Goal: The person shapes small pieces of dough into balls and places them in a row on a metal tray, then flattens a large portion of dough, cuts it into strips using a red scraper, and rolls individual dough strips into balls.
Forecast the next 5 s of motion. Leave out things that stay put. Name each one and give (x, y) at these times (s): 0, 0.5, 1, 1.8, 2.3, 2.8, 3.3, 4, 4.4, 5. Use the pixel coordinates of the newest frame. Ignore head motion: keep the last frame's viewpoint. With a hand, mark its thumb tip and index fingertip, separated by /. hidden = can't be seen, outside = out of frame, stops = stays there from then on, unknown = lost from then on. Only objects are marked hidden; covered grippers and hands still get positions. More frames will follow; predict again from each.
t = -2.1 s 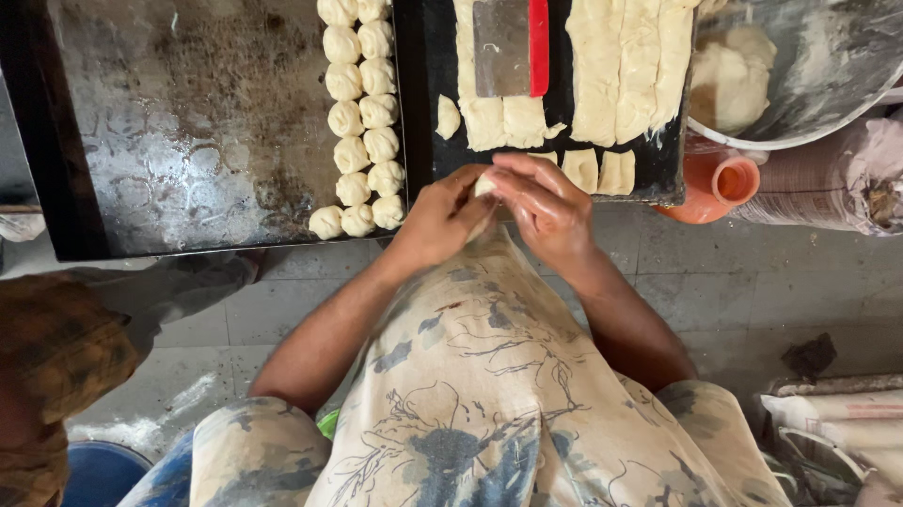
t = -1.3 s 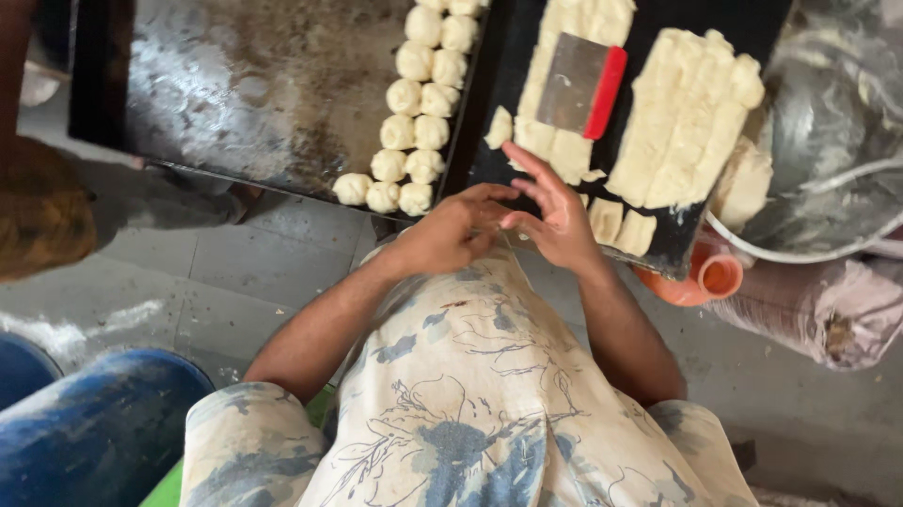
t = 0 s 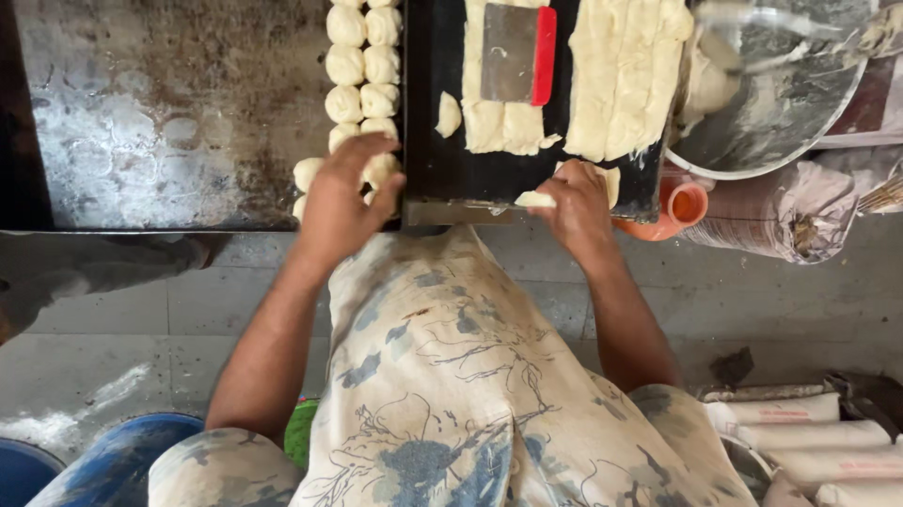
small dough piece: (536, 200) (455, 194) (467, 189) (451, 198) (425, 181) (365, 152) (321, 130) (279, 136) stops
small dough piece: (547, 192) (547, 192) (547, 192) (547, 192) (547, 192) (547, 192) (547, 192) (546, 200) (462, 218) (453, 192)
left hand: (397, 181)/(393, 143) (453, 193)/(459, 169) (465, 205)/(470, 187) (449, 204)/(475, 162) (442, 194)/(462, 164) (435, 212)/(451, 168) (319, 157)/(305, 118) (450, 218)/(455, 179) (465, 217)/(469, 183) (459, 209)/(466, 182)
right hand: (531, 212)/(540, 192) (466, 197)/(464, 173) (469, 196)/(470, 167) (472, 198)/(466, 184) (435, 220)/(440, 202) (427, 218)/(424, 143) (333, 139)/(312, 89) (547, 218)/(551, 199) (474, 219)/(462, 198) (460, 204)/(465, 160)

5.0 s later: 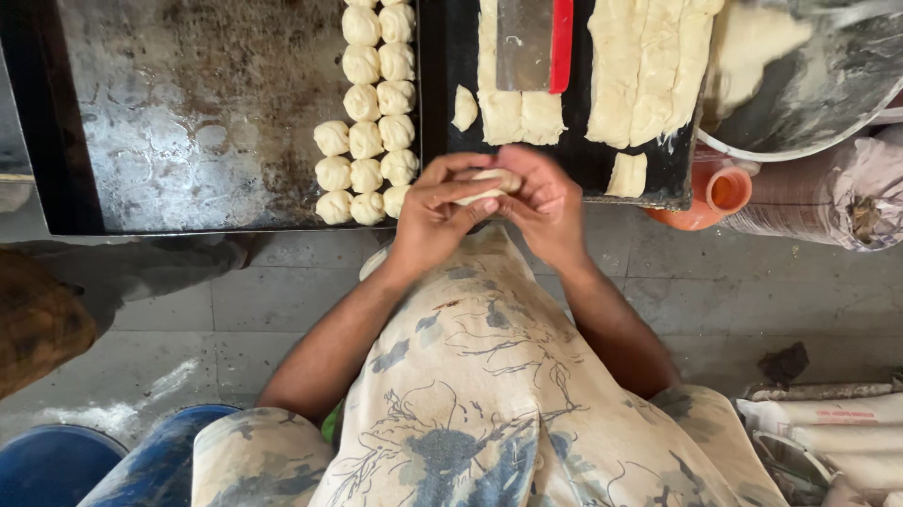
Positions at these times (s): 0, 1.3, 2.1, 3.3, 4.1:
small dough piece: (487, 186) hidden (293, 96) (212, 78) (212, 78)
small dough piece: (626, 175) (626, 175) hidden (415, 173) (412, 179)
left hand: (492, 204)/(500, 177) (405, 185)/(370, 105) (330, 142)/(303, 95) (433, 168)/(447, 155) (429, 187)/(450, 159)
right hand: (493, 199)/(499, 155) (404, 196)/(382, 155) (572, 90)/(594, 47) (435, 213)/(439, 169) (436, 186)/(441, 168)

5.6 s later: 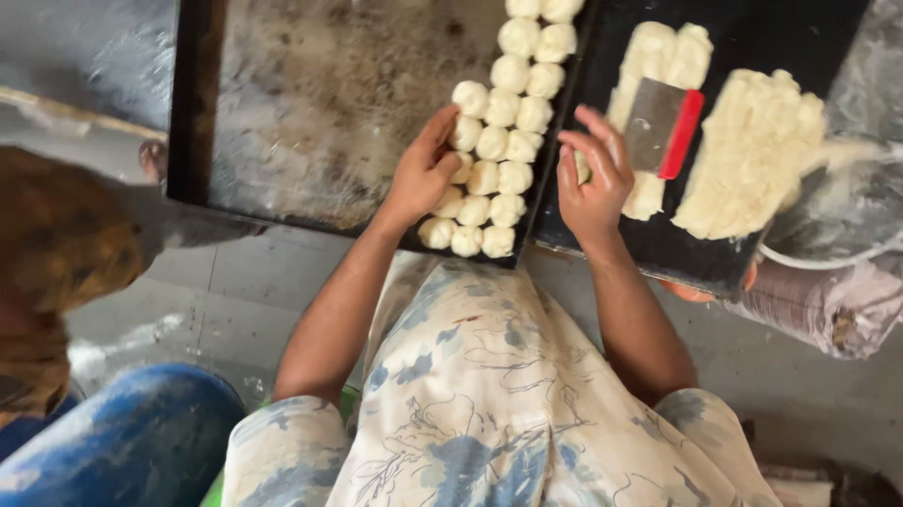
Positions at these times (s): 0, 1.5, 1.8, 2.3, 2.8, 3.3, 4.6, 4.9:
long dough strip: (713, 148) (712, 267) (586, 259) (566, 239) (574, 223) (586, 220) (561, 217) (561, 217)
metal scraper with red handle: (662, 128) (662, 128) (662, 128) (662, 128) (662, 128) (662, 128) (607, 207) (558, 235)
left hand: (454, 160)/(453, 108) (625, 250)/(649, 229) (575, 266)/(576, 249) (542, 241)/(532, 230) (528, 229)/(534, 196) (496, 220)/(528, 193) (519, 213)/(524, 194) (515, 216)/(519, 202)
right hand: (566, 150)/(565, 140) (797, 300)/(827, 253) (676, 285)/(676, 250) (639, 256)/(662, 238) (554, 255)/(584, 220) (517, 250)/(544, 211) (601, 206)/(632, 190) (557, 218)/(579, 189)

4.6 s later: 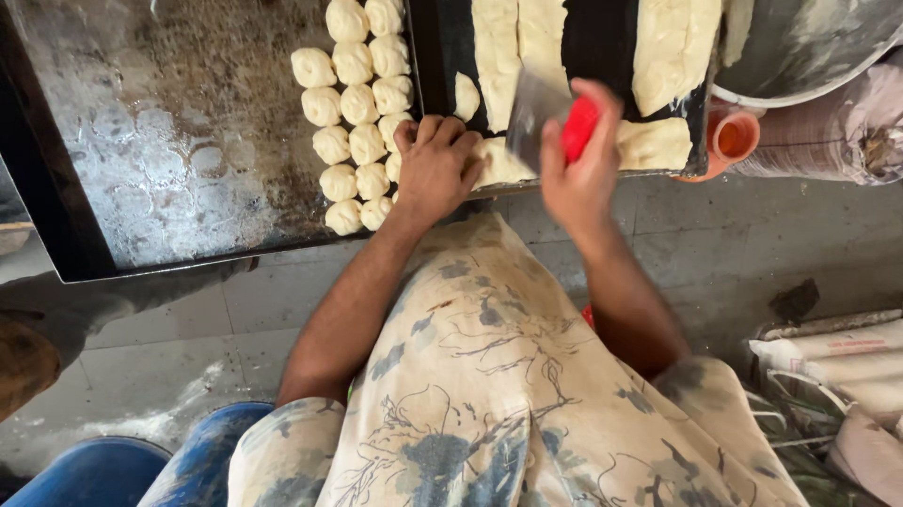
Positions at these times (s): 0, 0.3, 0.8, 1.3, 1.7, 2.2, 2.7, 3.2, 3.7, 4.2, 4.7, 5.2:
metal scraper with red handle: (547, 124) (515, 172) (563, 174) (639, 145) (697, 112) (698, 134) (635, 4) stops
small dough piece: hidden hidden hidden hidden hidden hidden (666, 130) (697, 146) (656, 138) (659, 155) (542, 157) (546, 159)
small dough piece: hidden hidden hidden hidden hidden hidden (645, 141) (660, 151) (627, 147) (600, 124) (614, 116) (614, 116)
left hand: (479, 162)/(477, 141) (478, 166)/(476, 151) (476, 164)/(474, 152) (480, 164)/(480, 152) (479, 157)/(477, 143) (487, 152)/(481, 134) (470, 156)/(464, 118) (470, 172)/(469, 136) (628, 191)/(628, 93) (572, 138)/(606, 50) (529, 163)/(543, 129) (532, 179)/(552, 142)
right hand: (552, 125)/(576, 96) (514, 153)/(524, 116) (570, 142)/(580, 121) (651, 109)/(666, 82) (699, 73)/(722, 37) (705, 95)/(733, 53) (682, 66)/(713, 32) (709, 150)/(729, 134) (668, 151)/(674, 101) (667, 159)/(676, 128) (549, 161)/(551, 134) (545, 160)/(562, 122)

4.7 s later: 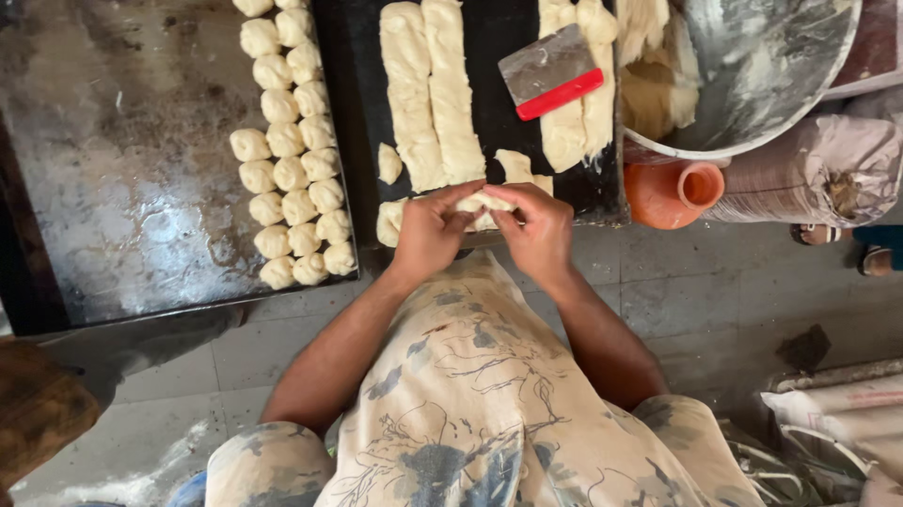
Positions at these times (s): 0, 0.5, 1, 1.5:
small dough piece: (484, 204) (482, 206) (459, 224) (442, 205)
left hand: (471, 210)/(481, 180) (469, 225)/(484, 191) (462, 224)/(471, 195) (460, 202)/(463, 192)
right hand: (491, 208)/(490, 183) (482, 208)/(493, 173) (465, 210)/(465, 191) (466, 227)/(461, 218)

